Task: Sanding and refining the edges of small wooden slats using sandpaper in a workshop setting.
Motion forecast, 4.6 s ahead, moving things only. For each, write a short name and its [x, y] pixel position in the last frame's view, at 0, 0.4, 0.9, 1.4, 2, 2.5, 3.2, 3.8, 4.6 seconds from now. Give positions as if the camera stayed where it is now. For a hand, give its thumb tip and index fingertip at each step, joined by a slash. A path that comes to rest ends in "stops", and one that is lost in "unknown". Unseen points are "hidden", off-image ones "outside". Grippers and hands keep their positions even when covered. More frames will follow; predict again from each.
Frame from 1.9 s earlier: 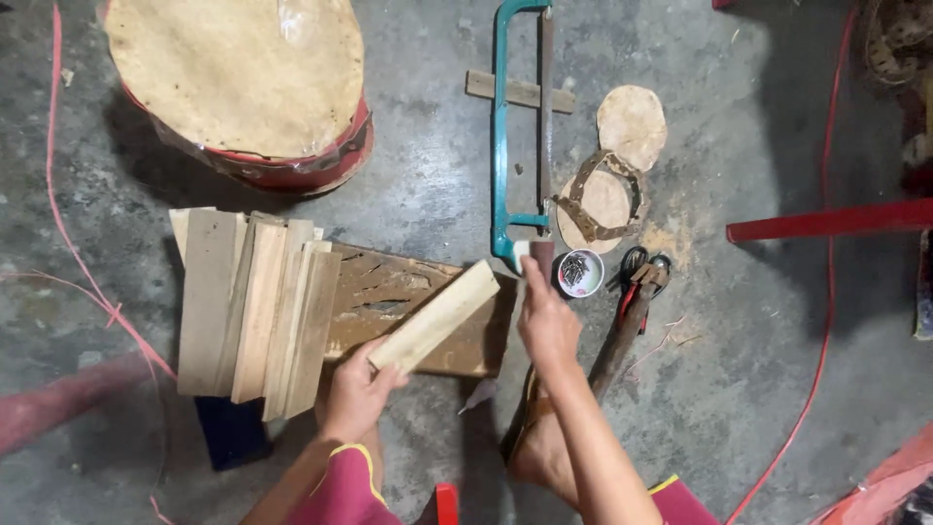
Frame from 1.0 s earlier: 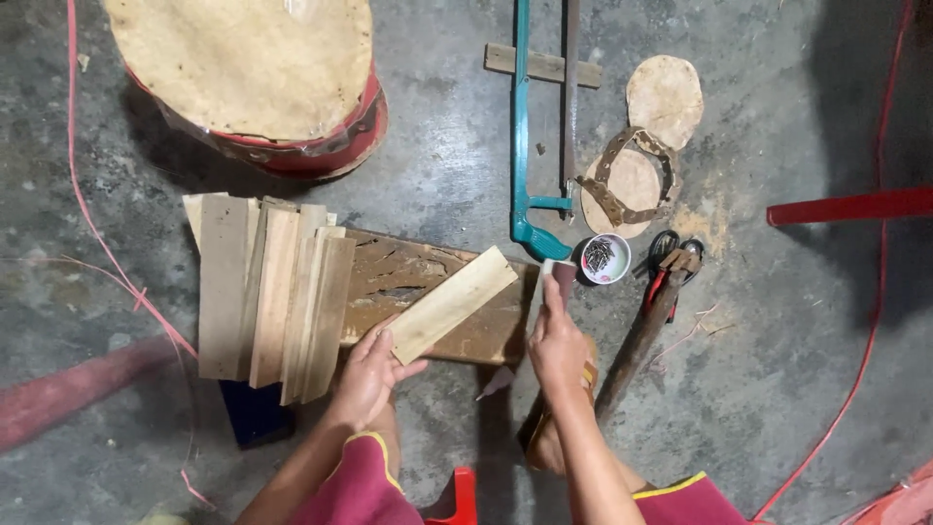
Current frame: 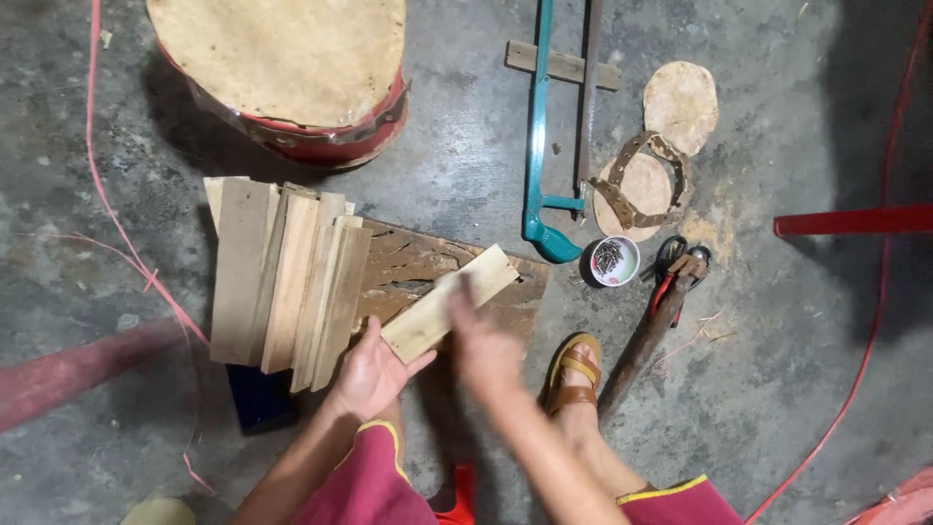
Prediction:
pale wooden slat: [450, 303] [499, 262] [498, 263] [491, 269] [493, 294] [488, 360] [446, 301] [450, 302] [450, 308]
folded brown sandpaper: [461, 296] [473, 296] [516, 278] [499, 280] [541, 280] [554, 280] [489, 240] [436, 284] [509, 231]
left hand: [374, 312]/[423, 309] [407, 338]/[417, 319] [462, 332]/[444, 302] [468, 332]/[461, 307] [447, 316]/[444, 297] [432, 327]/[444, 313] [422, 348]/[432, 323] stops
right hand: [462, 332]/[445, 293] [478, 336]/[460, 303] [515, 312]/[511, 279] [490, 318]/[484, 278] [525, 337]/[527, 295] [567, 337]/[559, 301] [501, 271]/[481, 250] [450, 333]/[432, 289] [522, 273]/[505, 233]

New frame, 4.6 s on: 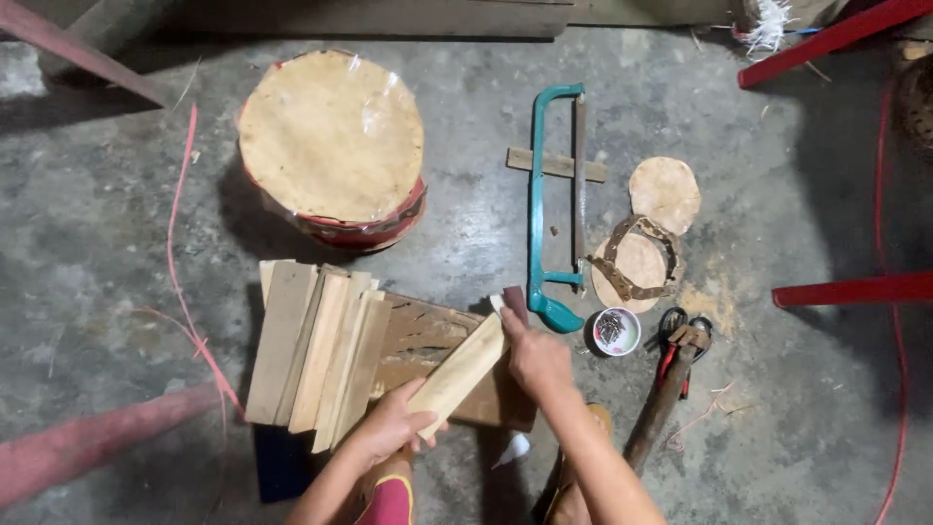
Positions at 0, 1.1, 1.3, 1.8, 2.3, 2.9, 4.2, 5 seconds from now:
pale wooden slat: [458, 375] [461, 360] [434, 368] [347, 401] [329, 379] [135, 508] [326, 353] outside
folded brown sandpaper: [510, 305] [646, 376] [467, 475] [590, 422] outside [607, 383] [579, 335] [566, 339]
left hand: [436, 416]/[442, 386] [433, 393]/[440, 377] [404, 410]/[414, 386] [322, 462]/[327, 429] [306, 462]/[306, 425] outside [281, 386]/[287, 362] outside
right hand: [524, 343]/[507, 307] [615, 420]/[623, 385] [503, 497]/[490, 474] [592, 455]/[583, 424] outside [623, 422]/[604, 392] [575, 357]/[576, 338] [567, 377]/[561, 360]

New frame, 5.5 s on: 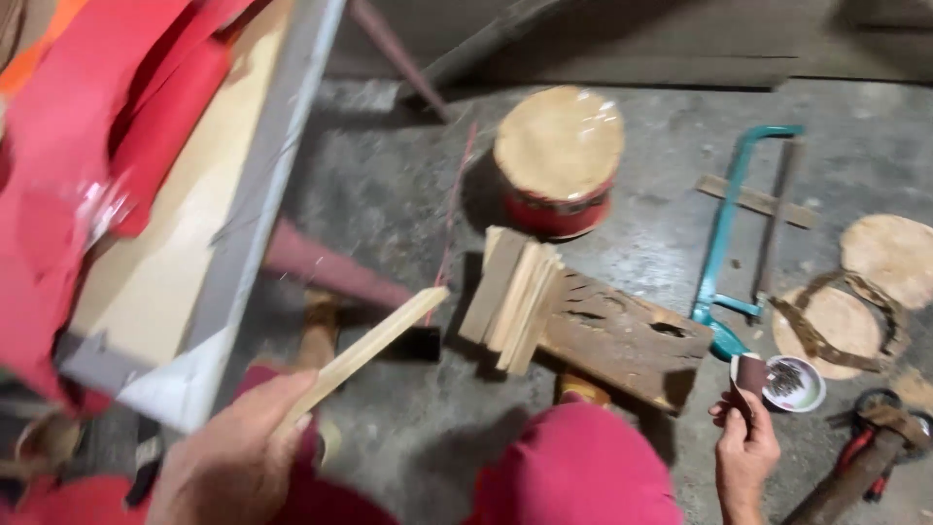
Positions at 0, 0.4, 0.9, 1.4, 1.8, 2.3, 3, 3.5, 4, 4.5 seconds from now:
pale wooden slat: [364, 351] [383, 416] [599, 330] [619, 328] [614, 328] [627, 313] [628, 310] [635, 328] [631, 338] [621, 338]
folded brown sandpaper: [748, 375] [714, 348] [742, 374] [638, 308] [638, 304] [673, 289] [626, 300] [610, 336] [683, 329] [677, 303]
left hand: [302, 428]/[311, 382] [285, 506]/[310, 460] [551, 368]/[563, 342] [586, 342]/[601, 332] [584, 342]/[596, 329] [591, 328]/[604, 317] [596, 329]/[606, 322] [594, 350]/[601, 327] [599, 347]/[605, 340] [600, 349]/[602, 335]
right hand: [739, 409]/[737, 392] [716, 385]/[709, 366] [733, 407]/[742, 387] [651, 335]/[640, 311] [639, 337]/[632, 306] [665, 327]/[657, 289] [648, 332]/[637, 300] [635, 370]/[620, 331] [670, 364]/[667, 330] [681, 342]/[665, 307]

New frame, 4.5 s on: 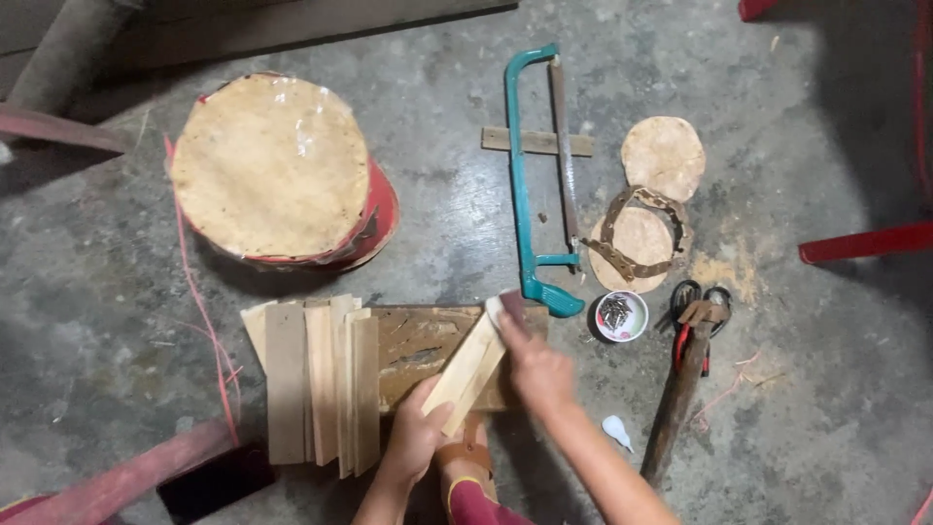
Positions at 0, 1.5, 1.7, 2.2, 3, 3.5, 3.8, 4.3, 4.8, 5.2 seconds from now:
pale wooden slat: [466, 373] [478, 364] [469, 378] [114, 149] [377, 153] [420, 379] [440, 413] [522, 417] [414, 430] [325, 509]
folded brown sandpaper: [506, 309] [460, 359] [533, 309] [430, 140] [577, 197] [615, 378] [657, 367] [499, 453] [682, 321] [726, 319]
red drum with hide top: [278, 172] [278, 172] [278, 172] [278, 172] [433, 208] [500, 412] [503, 423] stops
left hand: [450, 404]/[447, 376] [438, 407]/[440, 385] [428, 418]/[433, 396] [89, 215]/[120, 199] [255, 206]/[266, 175] [353, 424]/[369, 371] [369, 463]/[373, 427] [456, 476]/[453, 413] outside/[318, 457] outside
right hand: [525, 350]/[496, 320] [502, 391]/[475, 363] [540, 357]/[523, 319] [427, 167]/[434, 138] [550, 199]/[569, 157] [614, 408]/[608, 344] [648, 443]/[648, 392] [536, 518]/[505, 435] [669, 369]/[662, 320] [717, 358]/[713, 312]

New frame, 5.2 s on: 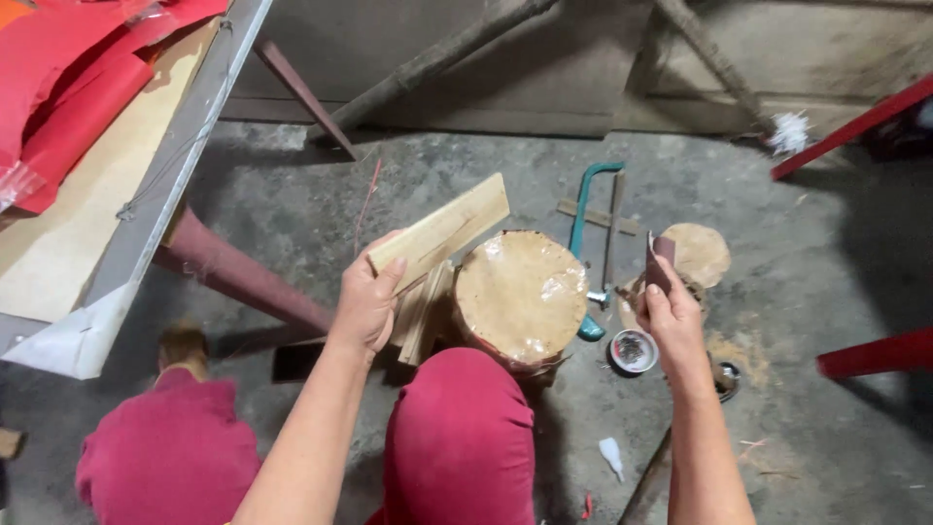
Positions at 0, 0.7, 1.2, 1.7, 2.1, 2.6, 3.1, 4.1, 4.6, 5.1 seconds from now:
pale wooden slat: [440, 235] [533, 223] [533, 238] [519, 235] [519, 241] [524, 233] [490, 237] [499, 229] [509, 242] [503, 255]
folded brown sandpaper: [659, 260] [663, 248] [558, 193] [591, 182] [641, 200] [631, 159] [476, 221] [524, 212] [488, 219] [530, 197]
left hand: [408, 256]/[400, 232] [502, 245]/[515, 226] [503, 249]/[521, 223] [490, 247]/[508, 217] [473, 250]/[478, 232] [460, 226]/[519, 272] [457, 251]/[470, 253] [472, 249]/[484, 225] [485, 275]/[491, 253] [479, 279]/[482, 253]
right hand: [654, 286]/[652, 255] [655, 281]/[653, 247] [571, 253]/[546, 196] [566, 223]/[564, 186] [629, 238]/[628, 198] [608, 194]/[619, 161] [495, 256]/[475, 216] [546, 249]/[524, 210] [499, 255]/[491, 224] [531, 237]/[524, 210]

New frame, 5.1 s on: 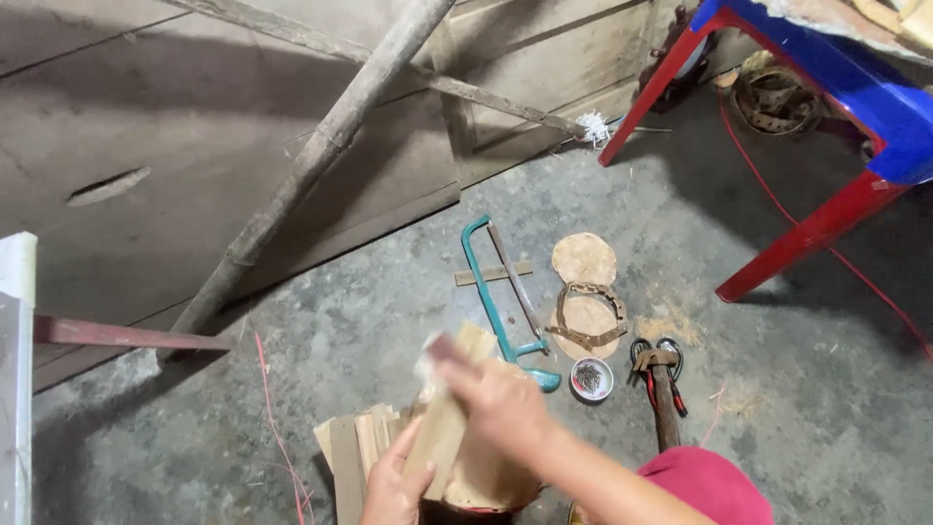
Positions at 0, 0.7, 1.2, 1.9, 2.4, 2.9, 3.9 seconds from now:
pale wooden slat: [445, 413] [462, 408] [482, 432] [438, 420] [439, 416] [437, 413] [433, 398]
folded brown sandpaper: [442, 356] [496, 306] [487, 302] [454, 364] [444, 385] [443, 387] [497, 306]
left hand: [437, 460]/[423, 419] [436, 462]/[436, 419] [457, 457]/[476, 445] [420, 440]/[426, 409] [421, 433]/[432, 411] [420, 436]/[426, 406] [429, 437]/[408, 404]
right hand: [465, 394]/[444, 374] [513, 328]/[494, 298] [503, 329]/[487, 308] [474, 410]/[438, 389] [465, 425]/[432, 405] [458, 425]/[434, 401] [497, 346]/[486, 307]

